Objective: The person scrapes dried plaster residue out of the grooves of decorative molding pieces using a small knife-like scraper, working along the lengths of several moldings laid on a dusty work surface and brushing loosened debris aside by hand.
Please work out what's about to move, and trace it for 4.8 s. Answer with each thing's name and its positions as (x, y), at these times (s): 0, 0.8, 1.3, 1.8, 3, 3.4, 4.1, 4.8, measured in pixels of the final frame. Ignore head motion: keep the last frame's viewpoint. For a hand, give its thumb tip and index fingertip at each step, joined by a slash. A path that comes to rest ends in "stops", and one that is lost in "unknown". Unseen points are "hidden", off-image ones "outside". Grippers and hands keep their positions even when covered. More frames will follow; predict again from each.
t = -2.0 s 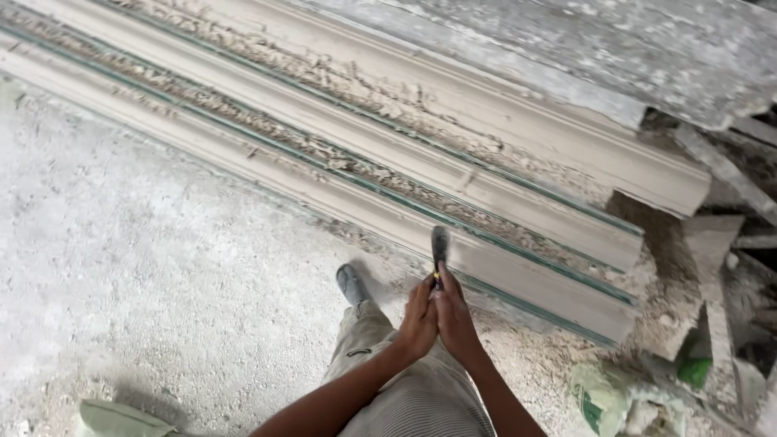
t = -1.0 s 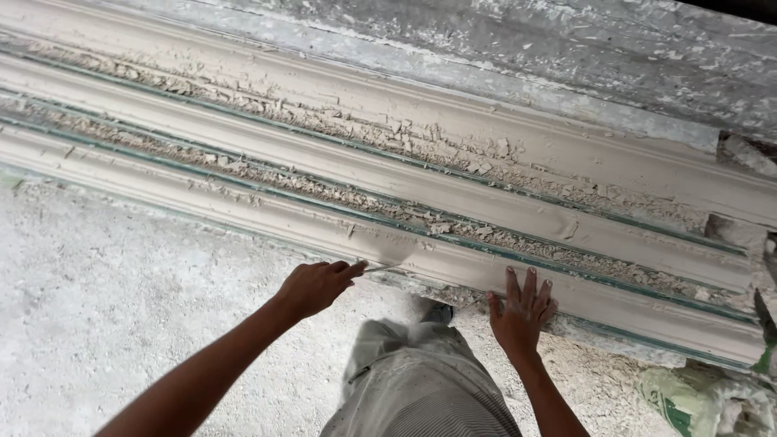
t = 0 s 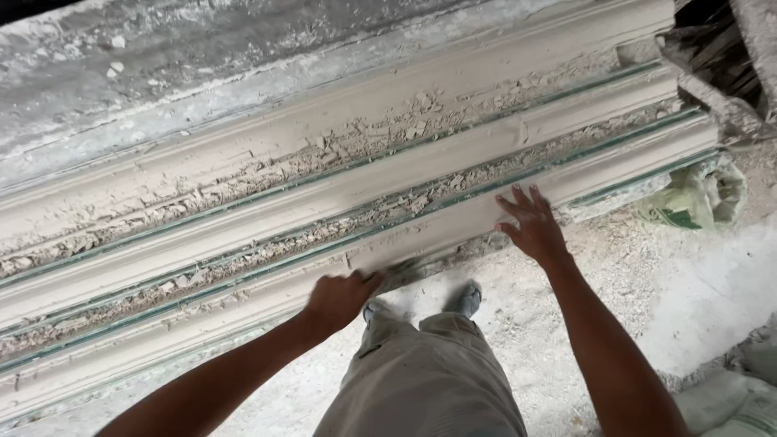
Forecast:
small knife-like scraper: (388, 273) (412, 256) (404, 270) (466, 245) (358, 288) (342, 292) (285, 312) (205, 336)
left hand: (366, 290)/(386, 268) (402, 271)/(418, 251) (373, 287)/(393, 270) (440, 268)/(453, 247) (358, 298)/(345, 289) (341, 304)/(331, 295) (277, 320)/(267, 312) (191, 348)/(184, 340)
right hand: (495, 226)/(495, 195) (497, 209)/(489, 189) (497, 207)/(487, 189) (508, 195)/(507, 185) (382, 293)/(372, 279) (362, 300)/(348, 286) (296, 323)/(282, 306) (207, 347)/(205, 331)

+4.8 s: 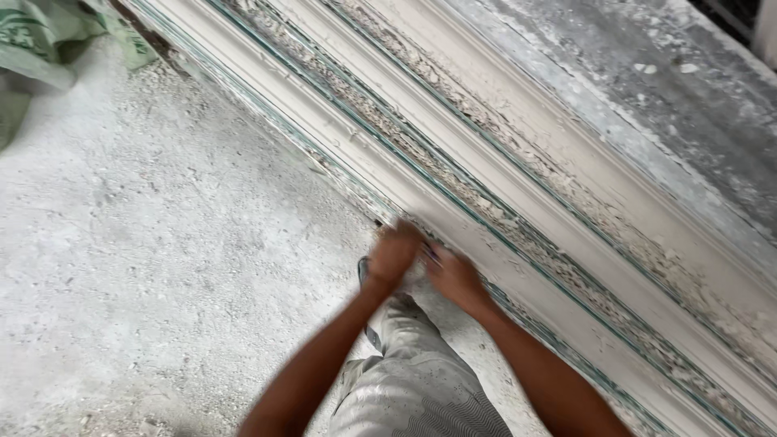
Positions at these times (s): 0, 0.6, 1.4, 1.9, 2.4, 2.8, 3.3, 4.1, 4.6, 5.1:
small knife-like scraper: (426, 249) (330, 178) (340, 195) (313, 167) (282, 142) (284, 141) (225, 92) (162, 30) outside (180, 75)
left hand: (409, 243)/(409, 231) (326, 188)/(327, 177) (329, 191)/(333, 173) (305, 166)/(307, 150) (282, 158)/(283, 141) (267, 137)/(267, 121) (228, 109)/(230, 92) (174, 55)/(180, 45) outside (177, 74)/(186, 92)
right hand: (425, 260)/(427, 245) (341, 199)/(344, 184) (331, 197)/(340, 179) (309, 171)/(315, 155) (285, 148)/(288, 131) (272, 140)/(278, 128) (231, 101)/(237, 91) (153, 28)/(164, 26) (106, 15)/(125, 0) (238, 161)/(244, 162)

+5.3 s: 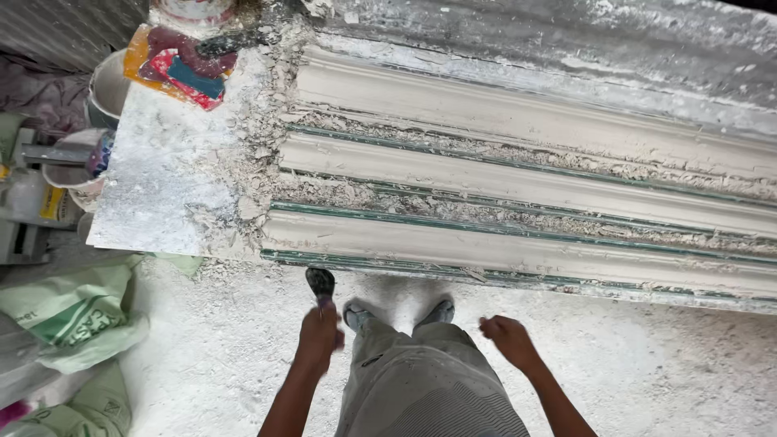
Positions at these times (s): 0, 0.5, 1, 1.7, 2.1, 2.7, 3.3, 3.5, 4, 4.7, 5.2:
small knife-like scraper: (323, 294) (315, 255) (414, 253) (497, 287) (403, 213) (372, 155) (409, 157) (418, 161) (314, 140) (377, 162) (505, 163)
left hand: (332, 299)/(340, 313) (299, 265)/(315, 250) (393, 258)/(401, 245) (481, 303)/(480, 282) (403, 239)/(396, 226) (391, 176)/(364, 164) (448, 173)/(415, 172) (438, 170)/(407, 171) (358, 149)/(323, 152) (362, 185)/(363, 177) (484, 177)/(487, 181)
right hand: (484, 321)/(483, 326) (535, 301)/(533, 294) (543, 309)/(540, 299) (560, 332)/(546, 339) (498, 256)/(492, 246) (465, 166)/(463, 153) (479, 141)/(486, 117) (478, 140)/(484, 116) (477, 144)/(484, 118) (512, 169)/(521, 155) (531, 218)/(534, 207)

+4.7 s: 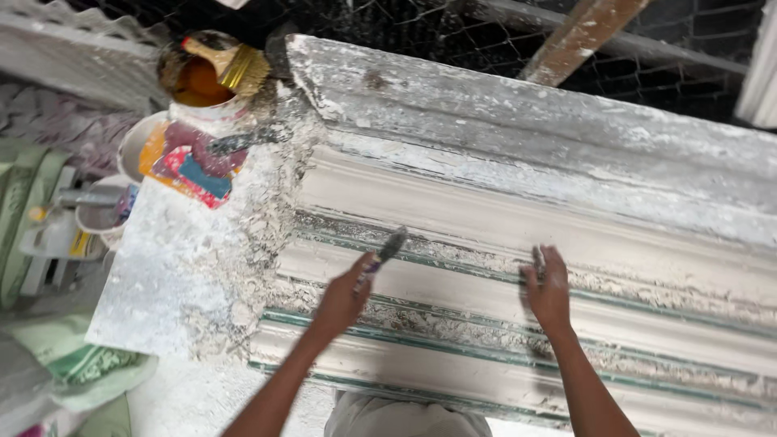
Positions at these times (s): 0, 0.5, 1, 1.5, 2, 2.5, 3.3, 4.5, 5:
small knife-like scraper: (385, 254) (521, 268) (461, 256) (599, 279) (708, 302) (622, 287) (731, 312) outside (706, 317)
left hand: (366, 279)/(369, 267) (497, 281)/(501, 283) (447, 271)/(450, 267) (575, 294)/(582, 291) (681, 317)/(676, 311) (613, 303)/(615, 291) (721, 332)/(721, 317) outside (689, 319)/(695, 312)
right hand: (530, 268)/(542, 253) (546, 329)/(550, 315) (569, 379)/(590, 362) (619, 382)/(644, 367) (695, 384)/(717, 371) (700, 395)/(723, 379) outside outside outside

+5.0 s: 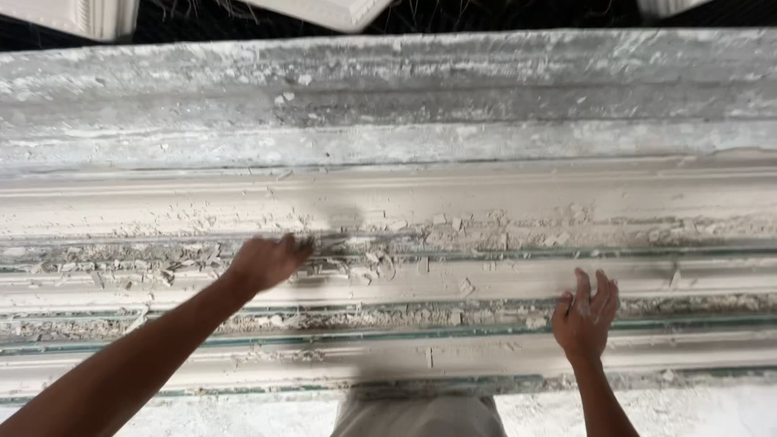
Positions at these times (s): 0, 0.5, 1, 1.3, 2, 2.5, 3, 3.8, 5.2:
small knife-like scraper: (323, 245) (331, 233) (411, 240) (365, 237) (429, 236) (436, 235) (451, 233) (433, 237) (588, 236)
left hand: (291, 253)/(308, 243) (306, 253)/(323, 241) (375, 255)/(387, 246) (354, 259)/(371, 245) (397, 253)/(405, 241) (410, 253)/(424, 241) (424, 253)/(435, 244) (434, 256)/(448, 243) (565, 257)/(566, 252)
right hand: (568, 294)/(578, 272) (572, 292)/(583, 270) (567, 293)/(583, 268) (569, 292)/(581, 269) (568, 293)/(582, 271) (568, 290)/(581, 269) (567, 292)/(581, 271) (562, 296)/(570, 274) (709, 249)/(714, 230)

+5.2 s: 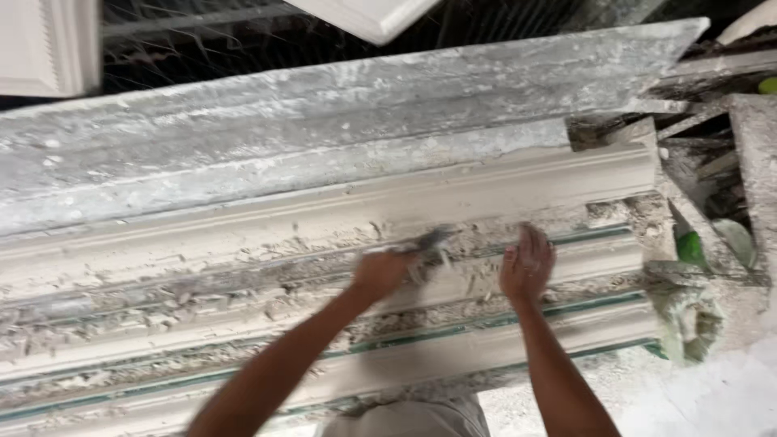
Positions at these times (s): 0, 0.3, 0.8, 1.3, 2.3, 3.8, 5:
small knife-like scraper: (421, 245) (442, 242) (424, 248) (430, 261) (532, 234) (611, 209) (568, 199)
wide plaster molding: (267, 233) (267, 233) (267, 233) (335, 211) (368, 209) stops
left hand: (400, 269)/(405, 263) (419, 263)/(429, 247) (410, 270)/(413, 246) (414, 280)/(428, 261) (523, 253)/(530, 245) (612, 223)/(609, 216) (558, 221)/(555, 223)
right hand: (511, 244)/(520, 225) (505, 243)/(515, 222) (623, 194)/(642, 191) (622, 167)/(615, 171) (621, 234)/(602, 236) (623, 237)/(613, 237) (618, 229)/(613, 230)

